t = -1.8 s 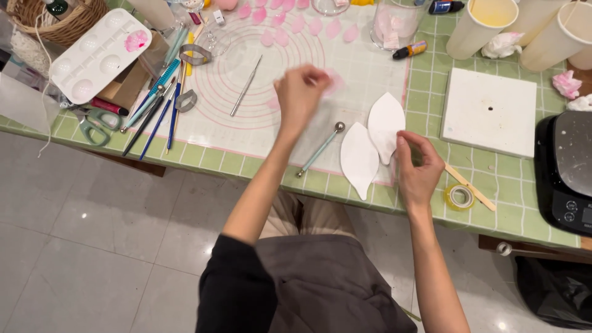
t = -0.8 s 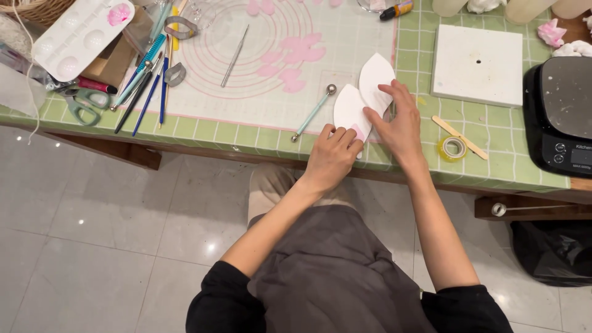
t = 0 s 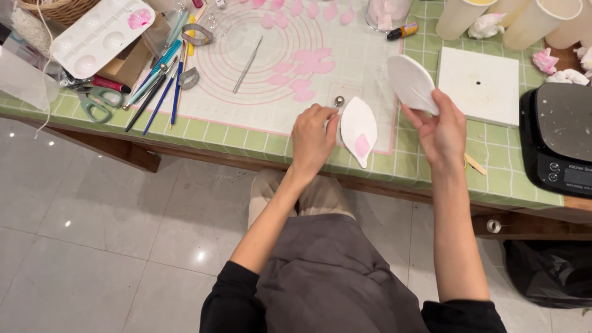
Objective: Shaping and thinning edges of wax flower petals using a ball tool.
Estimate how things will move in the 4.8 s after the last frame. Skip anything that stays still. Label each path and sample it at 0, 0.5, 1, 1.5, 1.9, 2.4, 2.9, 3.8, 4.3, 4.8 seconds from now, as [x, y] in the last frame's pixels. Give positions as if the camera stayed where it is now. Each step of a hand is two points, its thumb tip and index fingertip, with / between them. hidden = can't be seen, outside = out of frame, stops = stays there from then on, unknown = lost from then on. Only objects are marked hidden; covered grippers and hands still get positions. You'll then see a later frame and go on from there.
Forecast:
white leaf-shaped veiner mold half: [413, 84] [361, 119] [418, 108] [422, 113] [392, 111] [365, 122] [365, 123] [363, 120] stops
left hand: [337, 117]/[335, 112] [350, 96]/[347, 86] [410, 83]/[396, 82] [413, 76]/[403, 83] [372, 86]/[369, 70] [355, 96]/[353, 89] [356, 97]/[358, 87] [363, 160]/[365, 153] [360, 160]/[360, 157] [359, 162]/[362, 141]
right hand: [440, 92]/[427, 88] [360, 148]/[370, 126] [456, 122]/[434, 114] [430, 131]/[439, 115] [403, 137]/[410, 117] [374, 158]/[376, 140] [369, 164]/[371, 144] [372, 169]/[376, 142] [387, 159]/[374, 145] [374, 154]/[373, 144]

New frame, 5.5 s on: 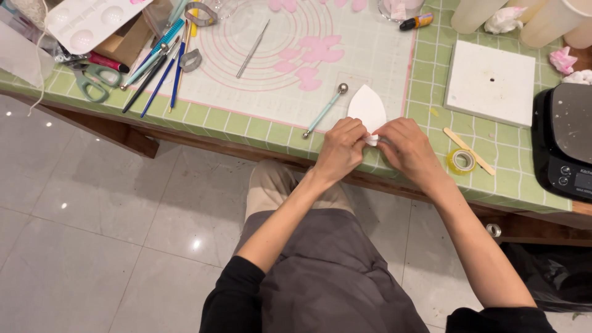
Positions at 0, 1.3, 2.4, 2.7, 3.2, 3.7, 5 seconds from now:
white leaf-shaped veiner mold base: hidden hidden [362, 134] [361, 134] [361, 135] [364, 134] [371, 145]
left hand: [362, 139]/[364, 138] [357, 135]/[360, 133] [351, 130]/[358, 126] [350, 134]/[363, 117] [362, 140]/[365, 123] [359, 136]/[366, 121] [365, 148]/[364, 130]
right hand: [379, 145]/[378, 132] [375, 148]/[378, 127] [382, 136]/[377, 122] [384, 136]/[377, 124] [381, 137]/[375, 120] [380, 137]/[374, 121] [383, 143]/[381, 130]

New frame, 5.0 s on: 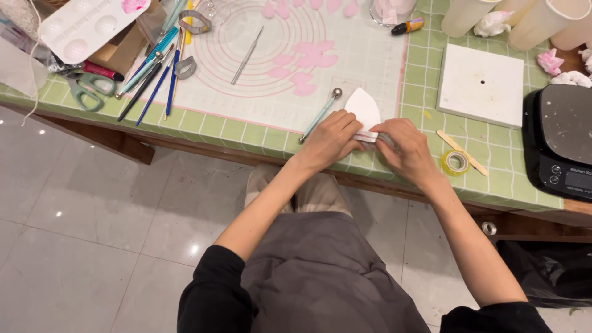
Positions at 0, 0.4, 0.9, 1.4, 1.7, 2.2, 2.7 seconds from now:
white leaf-shaped veiner mold half: [363, 111] [361, 111] [358, 109] [360, 114] [364, 72] [371, 85] [371, 85]
white leaf-shaped veiner mold base: [364, 140] hidden hidden hidden [357, 120] [363, 128] [354, 115]
left hand: [360, 145]/[359, 127] [356, 137]/[360, 134] [349, 134]/[350, 130] [363, 140]/[361, 130] [371, 56]/[366, 67] [378, 116]/[379, 101] [357, 147]/[356, 133]
right hand: [378, 140]/[376, 127] [376, 144]/[374, 130] [379, 133]/[364, 145] [382, 137]/[365, 145] [364, 153]/[362, 147] [366, 152]/[364, 148] [364, 148]/[362, 144]

